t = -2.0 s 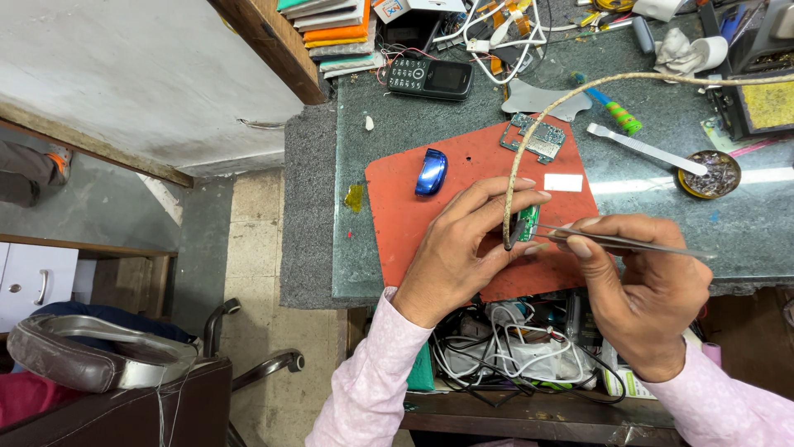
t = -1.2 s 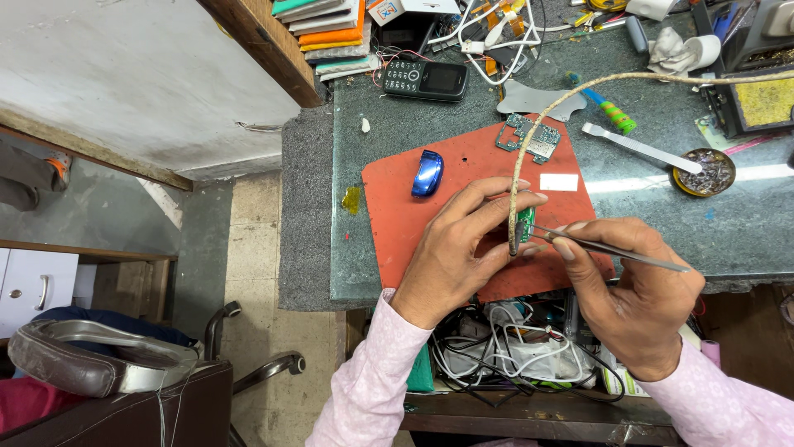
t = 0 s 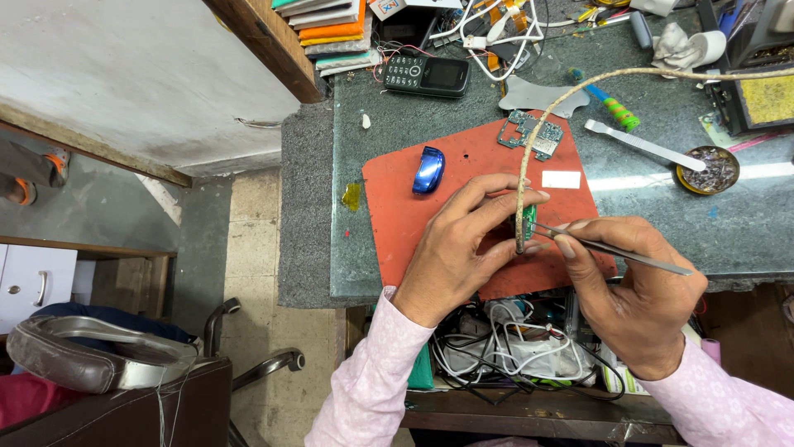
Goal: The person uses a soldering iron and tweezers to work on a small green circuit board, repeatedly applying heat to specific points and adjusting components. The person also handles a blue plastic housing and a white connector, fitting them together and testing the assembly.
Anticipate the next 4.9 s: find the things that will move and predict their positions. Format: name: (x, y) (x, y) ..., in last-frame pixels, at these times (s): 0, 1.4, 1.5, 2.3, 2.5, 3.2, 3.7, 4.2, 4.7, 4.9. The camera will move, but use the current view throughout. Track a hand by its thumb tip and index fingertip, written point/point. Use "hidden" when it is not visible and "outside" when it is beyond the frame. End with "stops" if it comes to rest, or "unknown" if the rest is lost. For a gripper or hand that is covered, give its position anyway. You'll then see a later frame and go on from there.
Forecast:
blue earbud case with green circuit board: (526, 223) (526, 225) (526, 225) (528, 227) (529, 226) (522, 225) (535, 217) (537, 220) stops
metal tweezers: (613, 251) (616, 247) (617, 247) (614, 252) (615, 250) (604, 248) (625, 234) stops
beige braided charging cable: (563, 97) (563, 101) (563, 100) (565, 101) (564, 101) (577, 88) (604, 68) (607, 69) (605, 78) (593, 80)
left hand: (515, 248)/(540, 197) (514, 250)/(541, 199) (514, 250)/(541, 199) (512, 249)/(542, 202) (515, 250)/(542, 202) (511, 242)/(541, 193) (532, 241)/(551, 190) (535, 243)/(553, 193) (549, 247)/(557, 199) (530, 242)/(552, 195)
right hand: (566, 240)/(582, 227) (568, 234)/(584, 225) (566, 233)/(582, 225) (565, 239)/(580, 228) (566, 239)/(580, 228) (559, 237)/(575, 227) (578, 230)/(593, 221) (578, 230)/(597, 221) (580, 234)/(590, 223) (578, 232)/(588, 216)

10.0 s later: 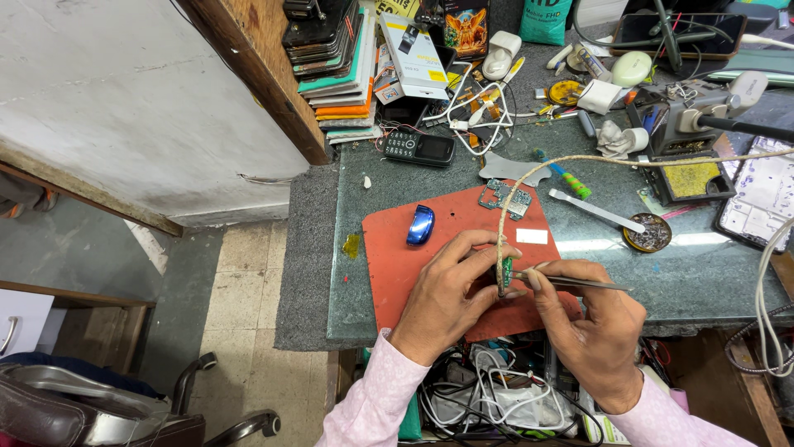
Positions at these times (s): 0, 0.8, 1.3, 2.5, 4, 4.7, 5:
metal tweezers: (571, 281) (570, 280) (571, 282) (570, 289) (568, 298) stops
beige braided charging cable: (536, 169) (551, 162) (551, 158) (533, 175) stops
left hand: (495, 292)/(513, 253) (512, 290)/(521, 250) (508, 291)/(514, 253) (496, 294)/(517, 256) (512, 294)/(513, 255) stops

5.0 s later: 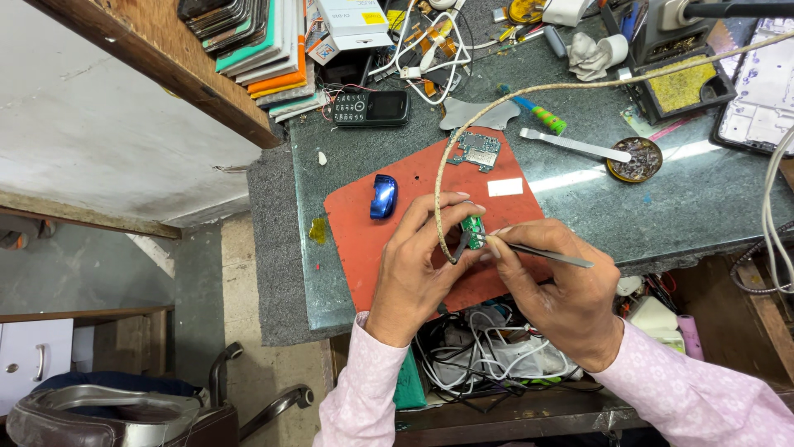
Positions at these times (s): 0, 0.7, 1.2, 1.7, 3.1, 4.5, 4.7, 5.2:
metal tweezers: (536, 251) (532, 247) (536, 246) (535, 245) (535, 245) (535, 244) (535, 244) (567, 236)
left hand: (485, 255)/(476, 209) (480, 256)/(473, 209) (478, 257)/(473, 209) (464, 255)/(471, 209) (472, 255)/(471, 211) (462, 255)/(471, 208) (469, 256)/(470, 210) (475, 259)/(473, 211)
right hand: (494, 246)/(506, 235) (494, 243)/(503, 231) (494, 244)/(503, 230) (494, 243)/(503, 228) (494, 245)/(503, 229) (494, 242)/(502, 228) (493, 242)/(502, 229) (532, 231)/(534, 225)

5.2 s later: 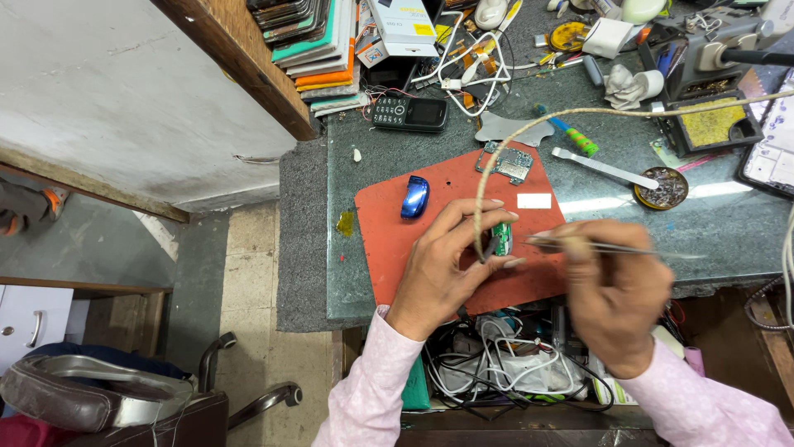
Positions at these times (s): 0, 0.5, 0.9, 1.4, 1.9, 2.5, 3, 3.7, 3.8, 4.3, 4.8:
blue earbud case with green circuit board: (500, 240) (507, 251) (512, 278) (507, 337) (506, 319) (507, 304) (509, 306) (509, 284) (509, 282) (509, 272) (515, 253)
metal tweezers: (604, 247) (563, 239) (559, 254) (559, 305) (559, 293) (555, 282) (566, 291) hidden hidden hidden (576, 265)
beige braided charging cable: (522, 129) (499, 115) (508, 153) (520, 189) (516, 184) (517, 188) (517, 176) (543, 136) (546, 134) (548, 129) (527, 123)
left hand: (506, 263)/(511, 216) (503, 284)/(506, 224) (494, 309)/(509, 250) (469, 345)/(502, 312) (472, 345)/(504, 295) (474, 333)/(508, 275) (473, 329)/(516, 255) (474, 280)/(507, 226) (477, 277)/(508, 232) (476, 263)/(512, 246) (485, 259)/(510, 231)
right hand: (570, 239)/(571, 234) (538, 253)/(522, 247) (536, 281)/(509, 248) (535, 351)/(549, 333) (539, 332)/(522, 312) (537, 313)/(516, 300) (538, 327)/(518, 282) (532, 304)/(524, 269) (529, 303)/(526, 265) (527, 295)/(530, 255) (530, 277)/(535, 239)

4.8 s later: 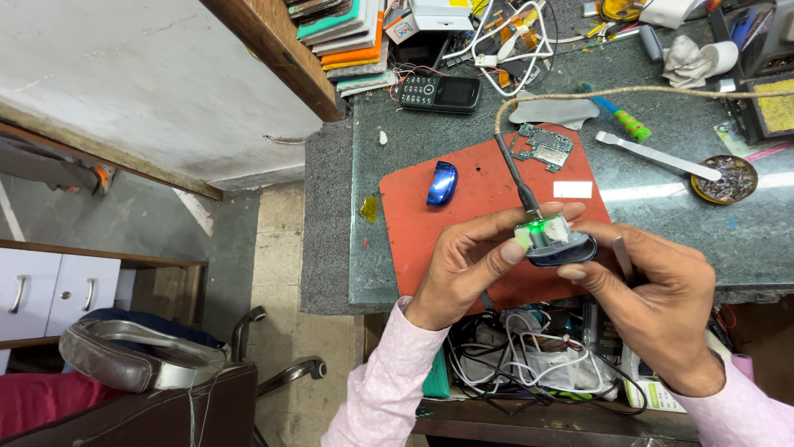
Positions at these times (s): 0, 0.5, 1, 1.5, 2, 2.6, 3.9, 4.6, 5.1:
blue earbud case with green circuit board: (555, 242) (559, 232) (558, 219) (553, 230) (554, 234) (556, 240) (544, 246) (538, 242) (539, 240)
metal tweezers: (623, 257) (617, 239) (610, 221) (595, 226) (595, 228) (607, 228) hidden hidden hidden
beige braided charging cable: (577, 97) (566, 86) (580, 57) (584, 61) (587, 84) (606, 70) (558, 119) (548, 120) (551, 117)
left hand: (521, 248)/(550, 218) (534, 244)/(549, 216) (538, 230)/(540, 206) (552, 253)/(551, 207) (555, 260)/(560, 213) (554, 260)/(562, 217) (559, 271)/(554, 223) stops
right hand: (570, 268)/(577, 227) (563, 257)/(572, 228) (573, 230)/(575, 201) (571, 237)/(568, 200) (575, 237)/(569, 206) (581, 239)/(577, 211) (631, 417)/(624, 410) (574, 370)/(574, 370) (593, 317)/(596, 321)

